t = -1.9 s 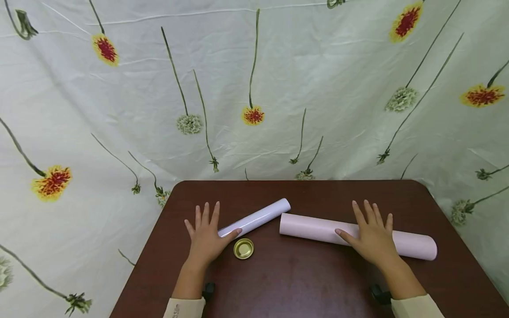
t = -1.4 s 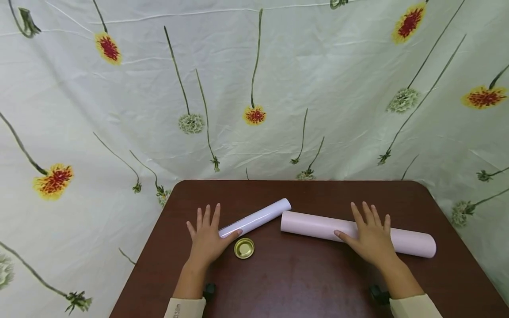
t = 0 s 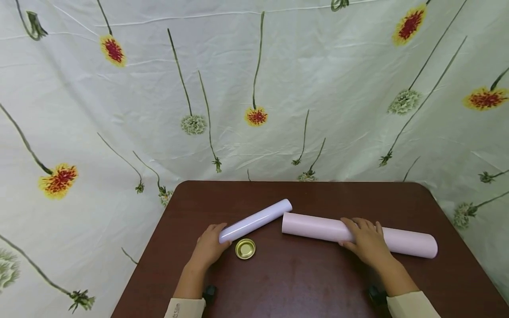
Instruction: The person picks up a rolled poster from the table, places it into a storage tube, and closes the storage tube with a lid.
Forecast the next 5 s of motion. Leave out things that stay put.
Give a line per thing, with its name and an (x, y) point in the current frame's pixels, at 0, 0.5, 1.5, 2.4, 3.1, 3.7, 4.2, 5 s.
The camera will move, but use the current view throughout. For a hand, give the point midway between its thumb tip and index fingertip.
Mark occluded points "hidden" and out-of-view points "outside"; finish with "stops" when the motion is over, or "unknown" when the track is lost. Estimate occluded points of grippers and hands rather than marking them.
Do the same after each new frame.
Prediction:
rolled white poster: (255, 221) (255, 221) (256, 219) (254, 218) (255, 222) (259, 227) (259, 232) (260, 233)
pink storage tube: (360, 234) (361, 236) (363, 239) (375, 235) (379, 233) (383, 232) (381, 234) (377, 234)
right hand: (330, 230) (329, 233) (329, 233) (341, 227) (343, 226) (346, 226) (343, 230) (341, 231)

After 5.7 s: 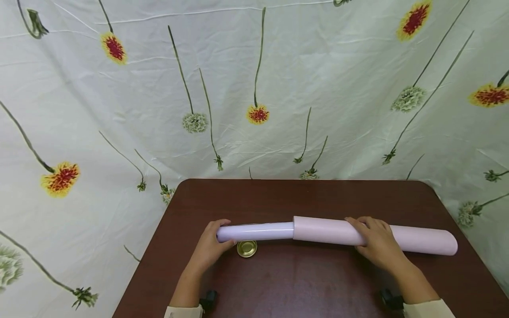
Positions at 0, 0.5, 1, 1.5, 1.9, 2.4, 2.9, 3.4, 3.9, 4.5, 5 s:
rolled white poster: (262, 231) (264, 231) (269, 232) (273, 232) (275, 234) (275, 235) (273, 235) (271, 235) stops
pink storage tube: (376, 235) (374, 236) (370, 239) (366, 240) (364, 241) (363, 242) (361, 243) (358, 243) (356, 241) (352, 241) (350, 241)
left hand: (224, 231) (226, 231) (230, 231) (231, 229) (234, 230) (240, 231) (242, 231) (244, 230) (246, 230) (249, 232) (254, 234)
right hand: (341, 232) (339, 233) (335, 235) (332, 236) (330, 237) (329, 239) (327, 240) (324, 239) (322, 238) (319, 238) (317, 239)

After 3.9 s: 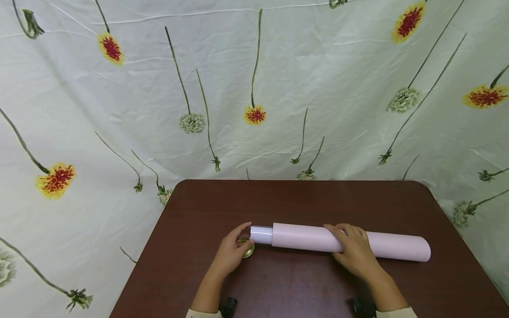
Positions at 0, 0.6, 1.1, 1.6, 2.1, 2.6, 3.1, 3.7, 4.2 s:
round gold lid: (247, 249) (247, 249) (247, 249) (247, 249) (247, 249) (247, 249) (243, 246) (243, 244) (246, 235)
left hand: (243, 231) (246, 233) (251, 235) (251, 235) (252, 235) (242, 238) (238, 245) (239, 243) (242, 230)

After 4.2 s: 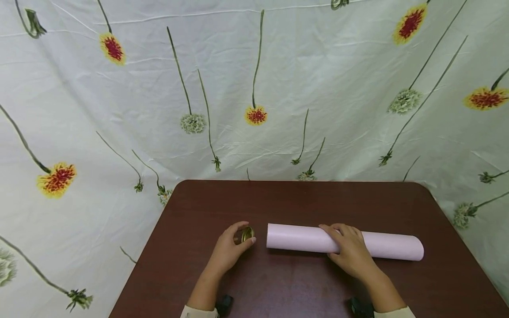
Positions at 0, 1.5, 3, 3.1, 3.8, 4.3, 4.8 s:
pink storage tube: (346, 241) (337, 242) (325, 244) (325, 244) (314, 236) (301, 232) (294, 232)
left hand: (242, 230) (251, 227) (249, 226) (249, 226) (240, 220) (229, 220) (223, 222)
right hand: (314, 239) (307, 240) (293, 242) (293, 242) (309, 236) (328, 232) (341, 229)

